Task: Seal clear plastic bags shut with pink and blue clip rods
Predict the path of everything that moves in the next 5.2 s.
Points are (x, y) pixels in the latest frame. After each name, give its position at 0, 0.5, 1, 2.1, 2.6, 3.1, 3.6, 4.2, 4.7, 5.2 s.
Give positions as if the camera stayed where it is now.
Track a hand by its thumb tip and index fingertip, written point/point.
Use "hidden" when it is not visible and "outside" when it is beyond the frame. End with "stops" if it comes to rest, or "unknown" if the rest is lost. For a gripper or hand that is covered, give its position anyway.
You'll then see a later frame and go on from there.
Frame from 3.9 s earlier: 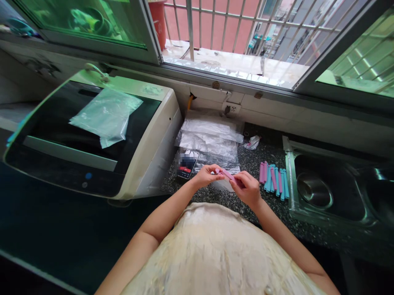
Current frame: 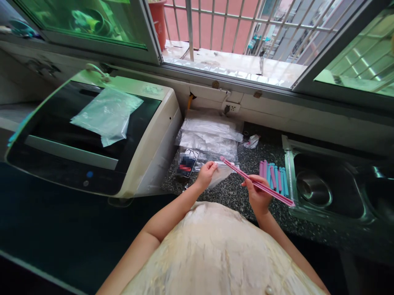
pink clip rod: (254, 181) (248, 182) (246, 183) (240, 178) (237, 179) (231, 177) (227, 177) stops
clear plastic bag: (221, 173) (219, 173) (219, 175) (218, 174) (217, 179) (217, 182) (217, 184) (217, 185) (216, 184) (217, 181)
right hand: (247, 180)/(250, 177) (242, 181)/(244, 179) (240, 182)/(241, 181) (250, 183)/(251, 180) (245, 181)/(244, 179) (238, 181)/(236, 177) (233, 183)/(230, 180) (230, 182)/(227, 180) stops

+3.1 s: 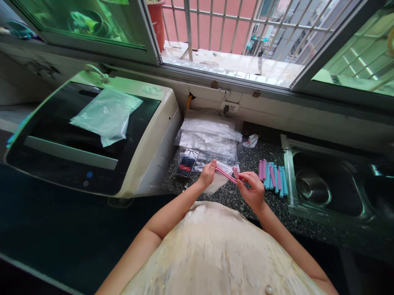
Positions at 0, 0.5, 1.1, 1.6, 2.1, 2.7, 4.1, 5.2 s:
left hand: (217, 158)/(214, 171) (217, 159)/(215, 172) (217, 161)/(215, 173) (217, 162)/(215, 173) (223, 167)/(218, 172) (227, 167)/(219, 171) stops
right hand: (238, 180)/(236, 176) (233, 181)/(230, 178) (229, 181)/(227, 179) (228, 181)/(226, 180) (227, 180)/(226, 180) (226, 182)/(226, 179) (224, 181)/(225, 183) (225, 182)/(225, 183)

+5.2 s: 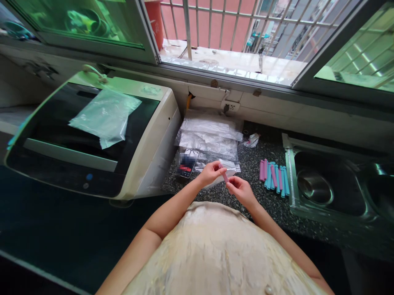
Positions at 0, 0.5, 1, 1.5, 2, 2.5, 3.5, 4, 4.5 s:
pink clip rod: (225, 175) (225, 176) (225, 175) (231, 179) (249, 181) (265, 180) (275, 177) stops
clear plastic bag: (216, 180) (216, 180) (216, 180) (223, 183) (242, 182) (250, 187) (258, 184) (258, 182) (255, 181)
left hand: (229, 169)/(220, 171) (229, 169)/(220, 172) (228, 168)/(220, 171) (234, 171)/(227, 174) (251, 173)/(243, 177) (262, 177)/(260, 178) (273, 174)/(269, 176) (271, 172)/(268, 175) (268, 170)/(265, 173)
right hand: (226, 183)/(226, 184) (226, 183)/(226, 184) (226, 182)/(226, 183) (232, 185)/(231, 186) (248, 185)/(247, 188) (265, 184)/(262, 186) (277, 180)/(276, 182) stops

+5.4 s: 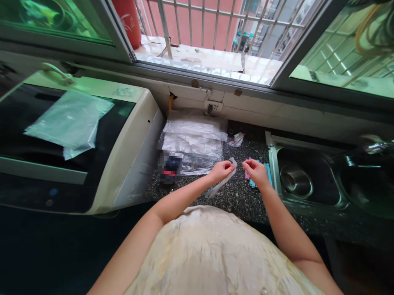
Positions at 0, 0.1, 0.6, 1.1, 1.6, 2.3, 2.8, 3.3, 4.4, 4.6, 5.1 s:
clear plastic bag: (223, 179) (220, 180) (206, 182) (200, 179) (197, 173) (201, 147) (199, 127) stops
left hand: (234, 167)/(230, 172) (232, 168)/(227, 172) (220, 171)/(211, 173) (215, 170)/(207, 173) (211, 163)/(204, 167) (198, 154)/(199, 157) (183, 129)/(180, 132) (180, 124)/(179, 125) (178, 127)/(176, 128) (177, 125)/(175, 126) (185, 119)/(183, 115)
right hand: (242, 163)/(241, 165) (238, 162)/(237, 162) (220, 162)/(217, 157) (216, 160)/(213, 157) (214, 158)/(214, 157) (217, 136)/(220, 138) (220, 122)/(222, 125) (213, 126)/(214, 129) (217, 131)/(216, 133) (222, 130)/(222, 131) (245, 130)/(245, 131)

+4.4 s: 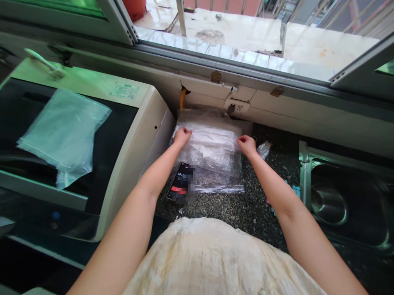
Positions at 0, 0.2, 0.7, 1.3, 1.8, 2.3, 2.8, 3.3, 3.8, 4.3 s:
small clear bag with pink clip: (264, 150) (264, 150) (264, 150) (264, 150) (262, 151) (267, 152) (269, 161) (253, 185) (236, 208) (225, 221)
left hand: (191, 132)/(189, 133) (190, 130)/(187, 130) (200, 125)/(198, 120) (252, 150)/(250, 151) (258, 155)/(255, 153) (261, 153)/(258, 152) (257, 161)/(255, 161) (238, 182)/(236, 183) (219, 206)/(219, 203) (213, 217)/(213, 212)
right hand: (237, 140)/(237, 141) (245, 139)/(245, 140) (275, 142)/(275, 143) (276, 146)/(273, 145) (272, 146)/(268, 142) (277, 149)/(274, 147) (282, 158)/(279, 154) (270, 185)/(268, 182) (263, 213)/(257, 206) (237, 224)/(235, 220)

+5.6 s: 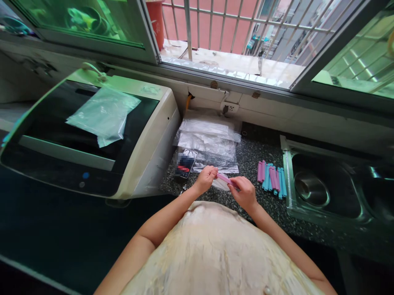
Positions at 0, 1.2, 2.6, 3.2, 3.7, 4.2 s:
left hand: (216, 167)/(215, 178) (218, 163)/(213, 174) (221, 161)/(219, 173) (222, 172)/(223, 169) stops
right hand: (229, 184)/(228, 182) (224, 179)/(224, 179) (228, 180)/(226, 180) (228, 175)/(227, 176) stops

